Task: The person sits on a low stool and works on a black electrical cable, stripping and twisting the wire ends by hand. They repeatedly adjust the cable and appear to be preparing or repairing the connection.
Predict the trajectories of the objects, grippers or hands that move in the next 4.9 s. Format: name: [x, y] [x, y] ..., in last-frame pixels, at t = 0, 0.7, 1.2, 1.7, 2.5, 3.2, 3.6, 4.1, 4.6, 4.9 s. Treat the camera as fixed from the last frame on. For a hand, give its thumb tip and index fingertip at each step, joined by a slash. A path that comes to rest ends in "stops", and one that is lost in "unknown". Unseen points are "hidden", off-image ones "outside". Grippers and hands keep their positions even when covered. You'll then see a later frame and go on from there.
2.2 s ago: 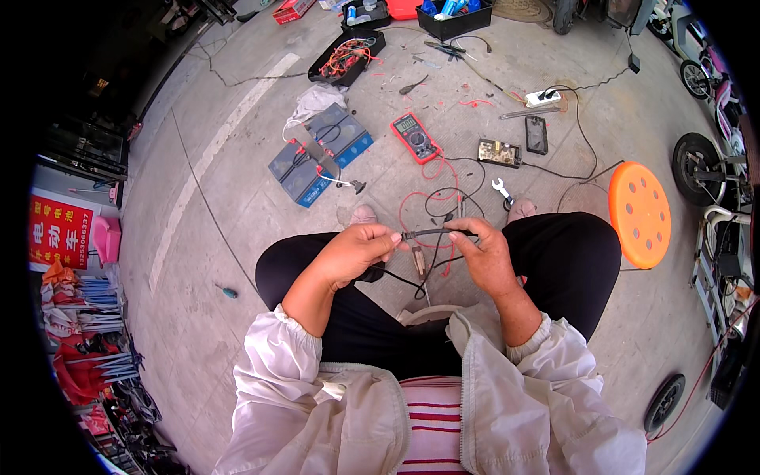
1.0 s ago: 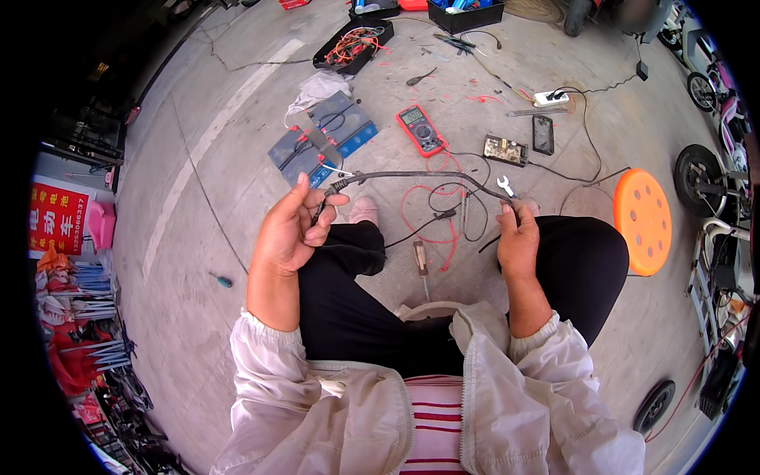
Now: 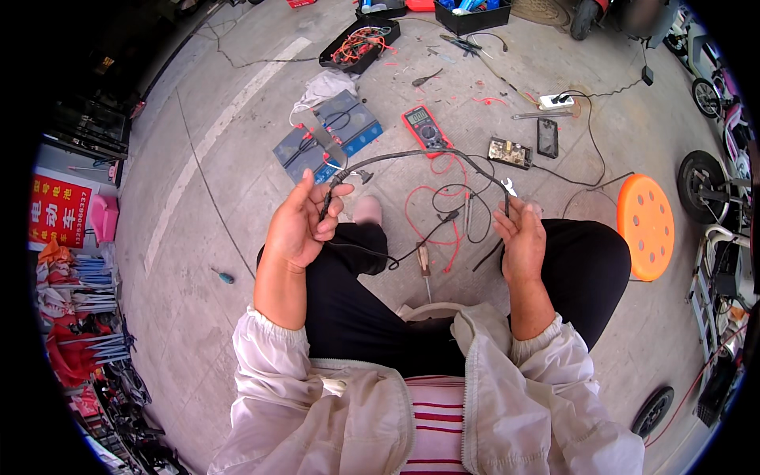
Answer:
black electrical cable: [413, 152] [414, 151] [408, 154] [410, 157] [410, 160] [415, 174] [420, 192] [425, 194] [428, 210] [428, 221]
left hand: [305, 169]/[348, 189] [306, 169]/[347, 189] [308, 170]/[351, 190] [316, 178]/[351, 190] [320, 184]/[354, 193] [341, 202]/[369, 201] [360, 221]/[379, 212] [361, 224]/[377, 215] [375, 242]/[398, 232] [413, 255]/[423, 239]
right hand: [531, 205]/[511, 199] [534, 204]/[509, 199] [533, 205]/[508, 202] [530, 207]/[505, 204] [527, 207]/[503, 206] [509, 211]/[489, 217] [500, 212]/[482, 219] [499, 212]/[483, 220] [498, 212]/[482, 219] [467, 234]/[456, 236]

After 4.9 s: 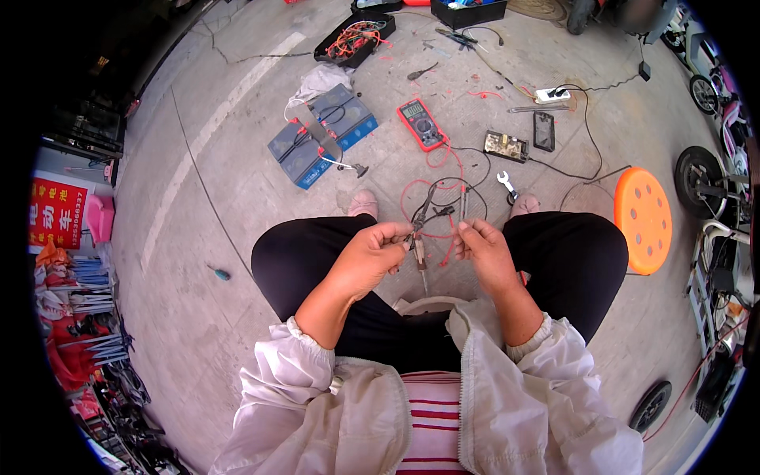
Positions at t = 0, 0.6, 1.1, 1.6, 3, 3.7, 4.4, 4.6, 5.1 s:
black electrical cable: [423, 214] [436, 224] [432, 219] [432, 219] [438, 225] [440, 228] [449, 230] [452, 223] [448, 219]
left hand: [408, 248]/[418, 232] [426, 243]/[438, 234] [427, 246]/[435, 230] [422, 238]/[435, 234] [424, 244]/[432, 239] [428, 248]/[433, 237] [434, 253]/[434, 241] [431, 248]/[435, 243] [431, 253]/[431, 249]
right hand: [462, 226]/[451, 229] [442, 240]/[436, 239] [440, 240]/[433, 240] [439, 243]/[434, 243] [447, 244]/[438, 239] [447, 241]/[440, 240] [449, 234]/[442, 243] [447, 234]/[438, 238] [441, 245]/[435, 242]

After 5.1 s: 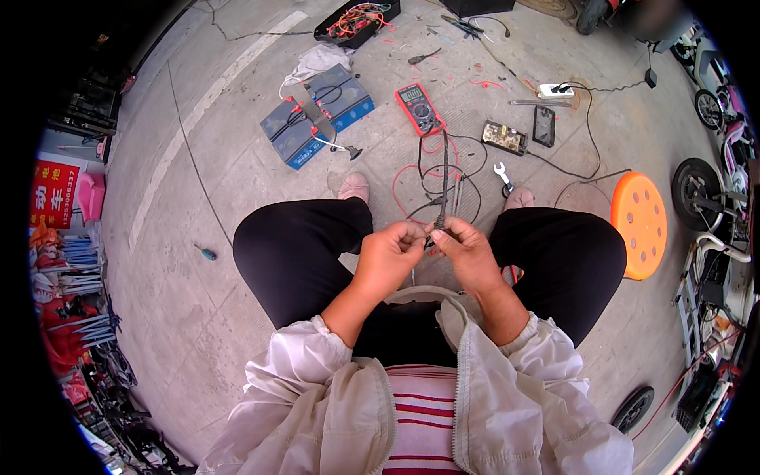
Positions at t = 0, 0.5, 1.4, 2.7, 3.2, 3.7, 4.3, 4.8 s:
black electrical cable: [443, 208] [442, 209] [451, 210] [386, 227] [392, 227] [384, 224] [394, 228] [394, 229]
left hand: [422, 241]/[423, 237] [415, 240]/[412, 238] [424, 242]/[423, 237] [395, 235]/[404, 229] [401, 236]/[410, 238] [392, 228]/[399, 232] [400, 236]/[406, 229] [404, 239]/[409, 235]
right hand: [433, 234]/[428, 231] [429, 234]/[424, 231] [440, 228]/[433, 222] [421, 258]/[425, 247] [426, 257]/[429, 249] [431, 248]/[435, 234] [421, 259]/[426, 244] [421, 257]/[430, 247]

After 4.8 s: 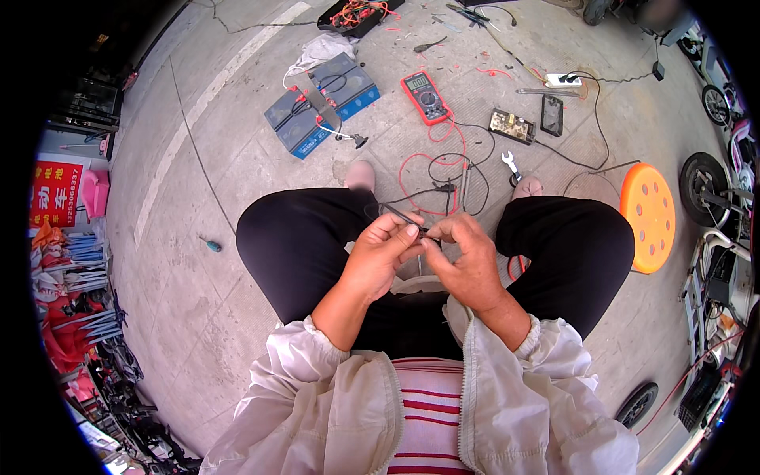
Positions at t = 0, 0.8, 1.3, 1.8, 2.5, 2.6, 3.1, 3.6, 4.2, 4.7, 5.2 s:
left hand: [412, 227]/[417, 223] [417, 235]/[418, 222] [417, 240]/[422, 226] [411, 230]/[412, 221] [415, 230]/[417, 224] [413, 229]/[417, 224] [412, 226]/[415, 225] [416, 232]/[415, 226] [417, 235]/[415, 226] [415, 234]/[413, 227] [423, 248]/[422, 237]
right hand: [430, 246]/[438, 235] [426, 241]/[422, 230] [425, 247]/[432, 238] [426, 248]/[433, 234] [432, 246]/[440, 236] [432, 246]/[439, 238] [433, 243]/[440, 231] [433, 242]/[441, 234] [433, 238]/[426, 244] [432, 240]/[437, 235] [431, 252]/[436, 247]

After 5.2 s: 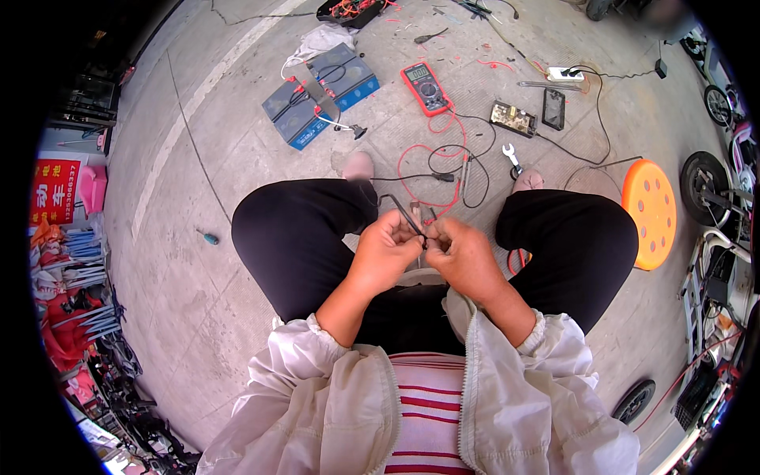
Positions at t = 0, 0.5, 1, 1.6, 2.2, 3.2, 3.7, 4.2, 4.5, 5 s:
left hand: [423, 240]/[422, 229] [417, 238]/[418, 229] [417, 231]/[415, 222] [414, 235]/[410, 224] [412, 244]/[409, 234] [411, 239]/[410, 228] [411, 240]/[413, 229] [412, 229]/[409, 230] [419, 232]/[416, 230] [422, 237]/[423, 236]
right hand: [431, 245]/[436, 239] [434, 244]/[428, 238] [428, 245]/[427, 240] [427, 247]/[423, 240] [421, 258]/[432, 251] [427, 243]/[434, 237] [423, 247]/[426, 243] [430, 243]/[432, 232] [432, 241]/[439, 235] [430, 251]/[433, 249]

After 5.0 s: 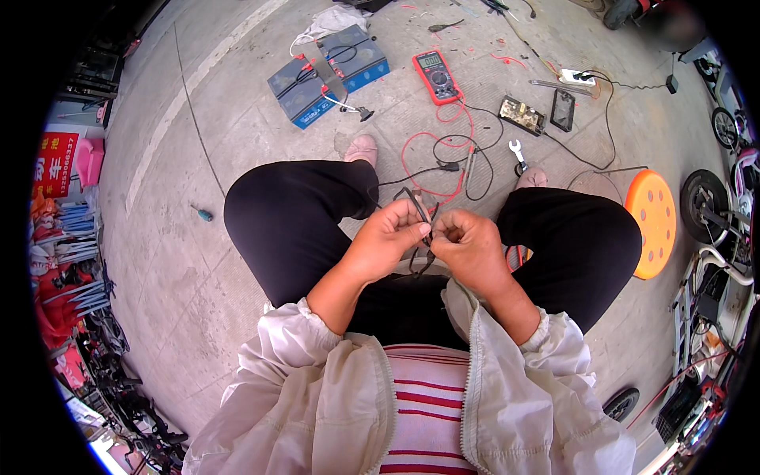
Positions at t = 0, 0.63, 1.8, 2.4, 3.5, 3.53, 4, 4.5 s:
left hand: [429, 225]/[429, 223] [427, 224]/[429, 224] [419, 217]/[421, 215] [425, 232]/[427, 217] [408, 216]/[414, 193] [408, 218]/[416, 194] [424, 243]/[435, 211] [425, 246]/[436, 212]
right hand: [435, 239]/[438, 238] [436, 239]/[439, 237] [431, 243]/[426, 241] [429, 239]/[426, 237] [450, 216]/[445, 218] [445, 219]/[441, 220] [432, 239]/[427, 243] [432, 242]/[430, 248]

